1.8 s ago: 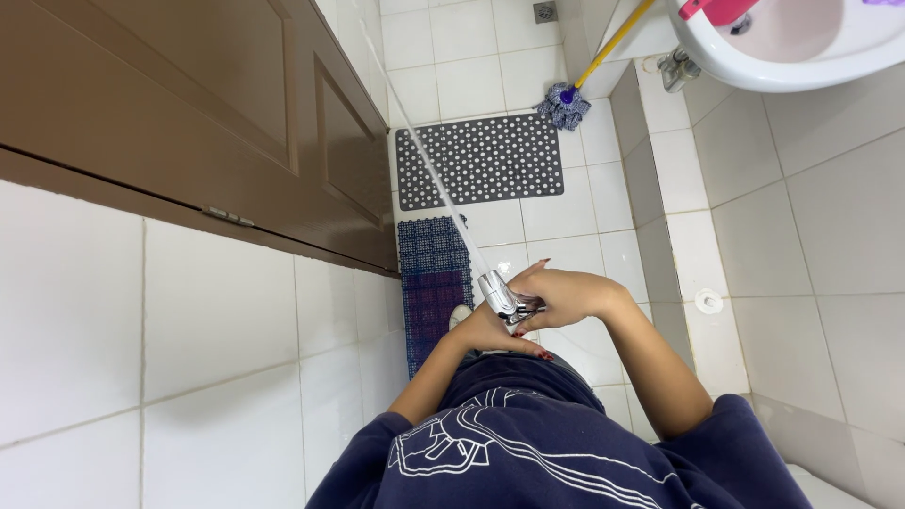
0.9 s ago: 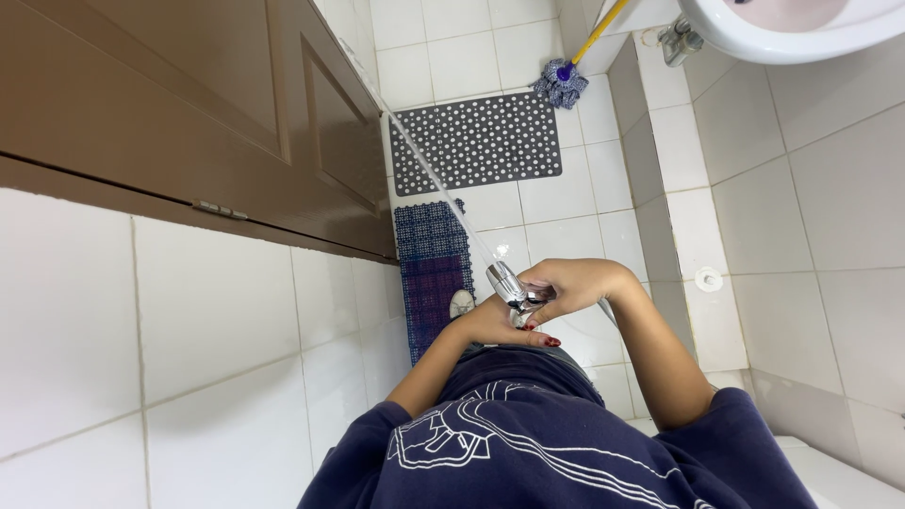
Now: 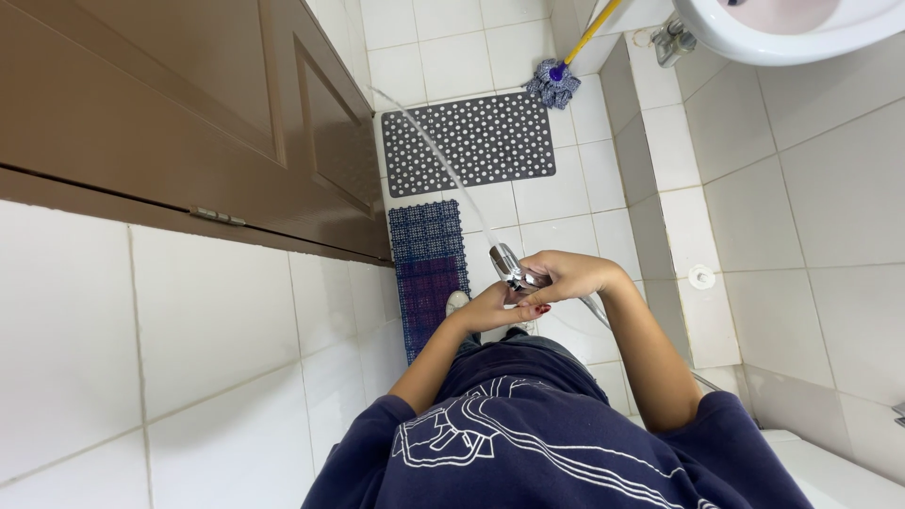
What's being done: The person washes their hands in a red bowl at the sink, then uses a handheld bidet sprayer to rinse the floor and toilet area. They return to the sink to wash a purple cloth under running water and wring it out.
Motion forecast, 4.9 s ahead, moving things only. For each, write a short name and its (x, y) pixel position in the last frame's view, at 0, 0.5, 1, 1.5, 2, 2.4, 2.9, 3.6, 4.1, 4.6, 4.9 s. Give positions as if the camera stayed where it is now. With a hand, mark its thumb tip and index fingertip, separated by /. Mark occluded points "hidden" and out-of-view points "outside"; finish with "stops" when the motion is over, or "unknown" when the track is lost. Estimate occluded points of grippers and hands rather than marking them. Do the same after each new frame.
chrome handheld bidet sprayer: (512, 269) (509, 256) (497, 258) (483, 261) (489, 259) (504, 251) (510, 247) (511, 269) (517, 263) (522, 259) (527, 262)
left hand: (537, 314)/(544, 298) (529, 302)/(531, 271) (519, 302)/(521, 268) (508, 306)/(514, 249) (520, 303)/(528, 242) (527, 297)/(545, 233) (540, 292)/(554, 228) (552, 311)/(551, 236) (550, 312)/(552, 249) (541, 311)/(556, 251) (543, 316)/(561, 256)
right hand: (525, 309)/(521, 298) (517, 298)/(507, 281) (511, 298)/(494, 279) (492, 296)/(478, 277) (506, 289)/(494, 271) (515, 281)/(515, 262) (525, 279)/(519, 257) (536, 295)/(527, 275) (533, 297)/(518, 278) (532, 294)/(524, 270) (534, 298)/(531, 276)

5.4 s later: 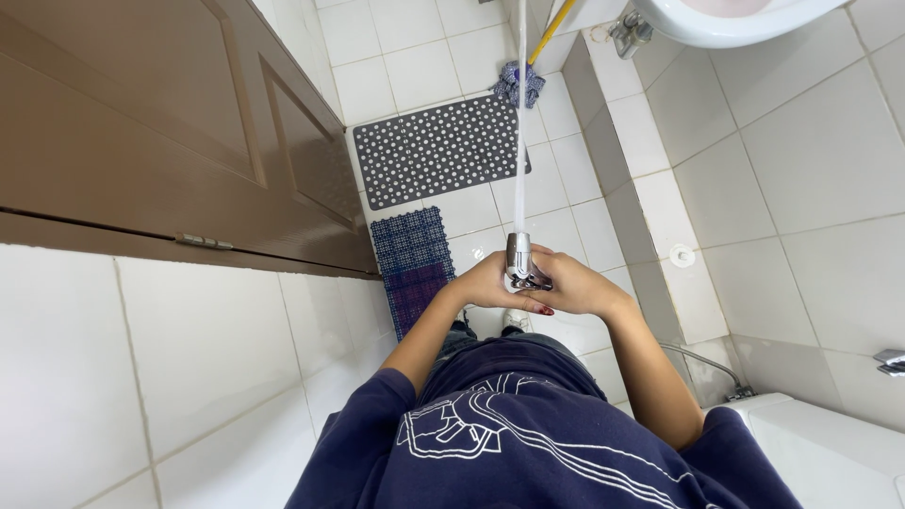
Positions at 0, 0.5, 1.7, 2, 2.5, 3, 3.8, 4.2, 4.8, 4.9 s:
chrome handheld bidet sprayer: (520, 263) (511, 252) (493, 255) (498, 259) (503, 268) (512, 273) (499, 268) (490, 269) (494, 272) (497, 273)
left hand: (537, 313)/(552, 258) (536, 303)/(544, 245) (533, 297)/(524, 232) (542, 296)/(527, 237) (548, 304)/(534, 260) (557, 311)/(545, 273) (537, 309)/(530, 268) (527, 307)/(520, 277) (529, 311)/(522, 285) (531, 312)/(525, 285)
right hand: (528, 298)/(525, 278) (524, 286)/(516, 264) (515, 287)/(498, 269) (522, 291)/(504, 275) (525, 301)/(504, 281) (532, 308)/(517, 289) (518, 307)/(498, 283) (510, 305)/(489, 290) stops

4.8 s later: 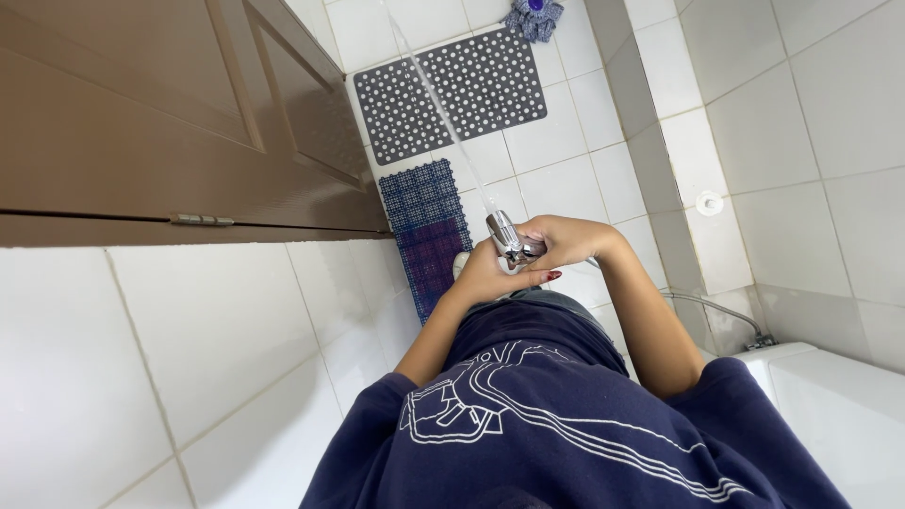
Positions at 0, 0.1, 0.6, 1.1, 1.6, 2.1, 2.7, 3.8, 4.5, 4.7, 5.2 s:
chrome handheld bidet sprayer: (508, 239) (511, 240) (522, 237) (533, 247) (509, 262) (493, 262) (507, 255) (533, 236) (540, 229) (540, 230) (550, 242)
left hand: (545, 281)/(538, 252) (547, 282)/(541, 252) (555, 282)/(550, 245) (558, 296)/(558, 249) (541, 311)/(552, 231) (535, 302)/(544, 241) (542, 287)/(542, 266) (559, 271)/(564, 258) (565, 266)/(574, 249) (566, 269)/(577, 247) (567, 278)/(578, 262)
right hand: (527, 277)/(507, 263) (527, 277)/(509, 263) (532, 275)/(513, 252) (547, 285)/(533, 257) (529, 299)/(510, 275) (519, 300)/(500, 287) (528, 294)/(512, 279) (543, 277)/(542, 268) (548, 274)/(541, 257) (547, 274)/(540, 252) (547, 290)/(543, 266)

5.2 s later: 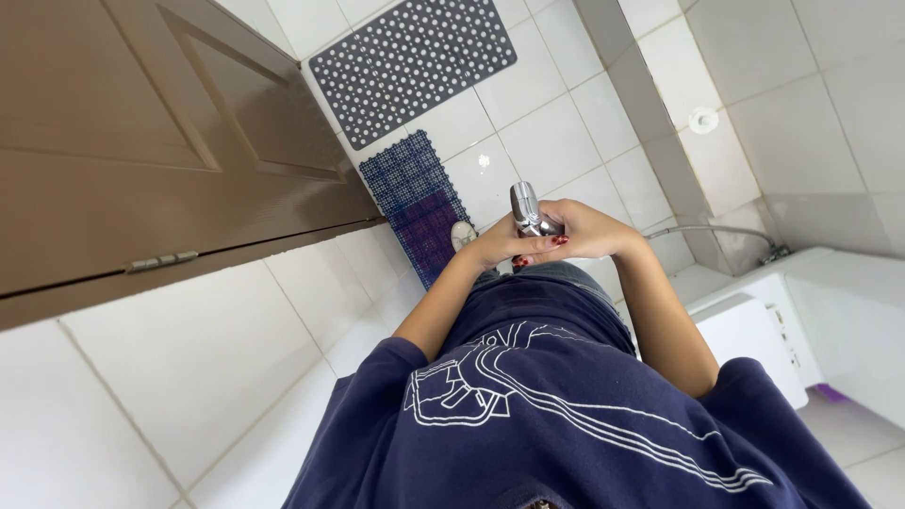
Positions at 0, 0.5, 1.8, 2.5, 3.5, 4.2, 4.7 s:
chrome handheld bidet sprayer: (527, 211) (533, 217) (624, 234) (649, 262) outside outside outside
left hand: (551, 245)/(563, 224) (553, 249)/(559, 242) (526, 249)/(540, 224) (576, 275)/(610, 240) (822, 257)/(835, 210) (825, 244)/(833, 224) (811, 219)/(810, 201)
right hand: (532, 262)/(525, 237) (530, 262)/(523, 242) (577, 233)/(593, 239) (599, 243)/(603, 256) outside outside outside

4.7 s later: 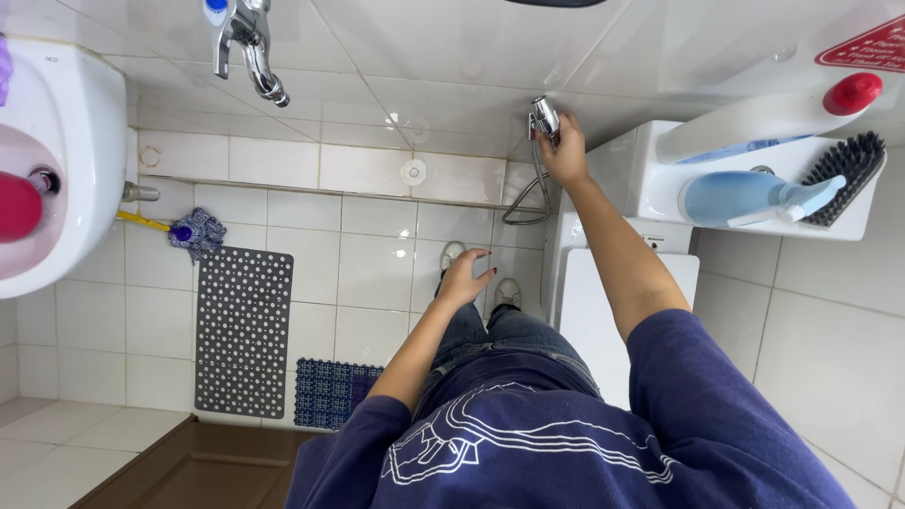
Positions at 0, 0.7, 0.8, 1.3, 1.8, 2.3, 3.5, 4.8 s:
red plastic dipper with handle: (16, 206) (16, 206) (16, 206) (16, 206) (16, 206) (16, 206) outside outside
purple striped cloth: (4, 68) hidden hidden hidden hidden hidden outside (93, 178)
left hand: (495, 270)/(486, 252) (493, 278)/(483, 261) (492, 280)/(480, 264) (431, 314)/(414, 302) (169, 397)/(145, 391) outside outside (70, 170)/(96, 174)
right hand: (537, 132)/(546, 121) (532, 132)/(555, 111) (532, 137)/(567, 109) (487, 267)/(527, 236) (359, 278)/(359, 269) (73, 248)/(86, 248) outside (87, 193)/(104, 194)

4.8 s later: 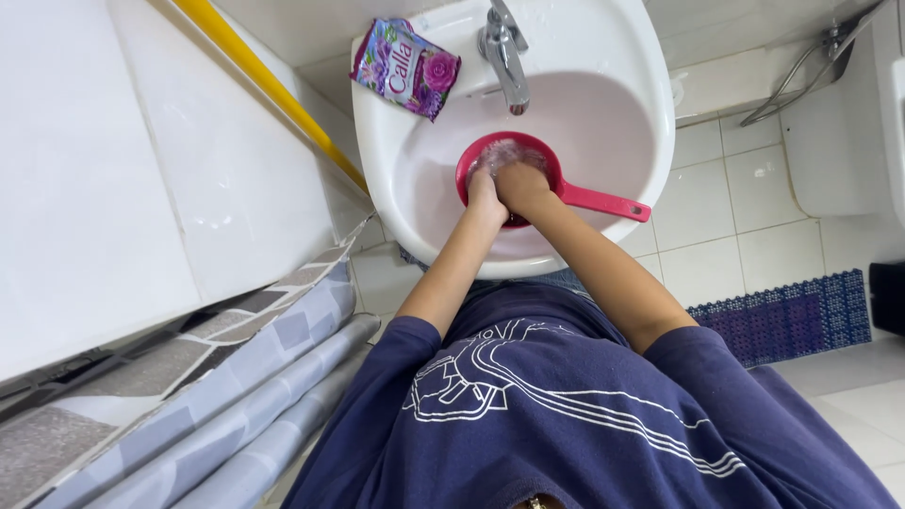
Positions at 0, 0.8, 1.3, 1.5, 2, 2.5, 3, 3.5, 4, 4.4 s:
purple striped cloth: (502, 164) (508, 181) (500, 184) (499, 174) (497, 176) (493, 166) (488, 152) (515, 134) (557, 127) (531, 149)
left hand: (488, 160)/(504, 159) (481, 159)/(501, 159) (487, 169)/(505, 163) (481, 161)/(504, 152) (470, 149)/(485, 152) (483, 182)/(478, 167) (513, 193)/(492, 139) (489, 145)/(476, 117) (545, 203)/(512, 144) (551, 182)/(561, 162)
right hand: (504, 181)/(507, 180) (521, 167)/(519, 163) (513, 177)/(515, 180) (510, 156)/(511, 153) (493, 142)/(500, 142) (497, 173)/(494, 170) (492, 141)/(474, 121) (562, 125)/(559, 104) (570, 86)/(547, 85) (505, 149)/(500, 142)

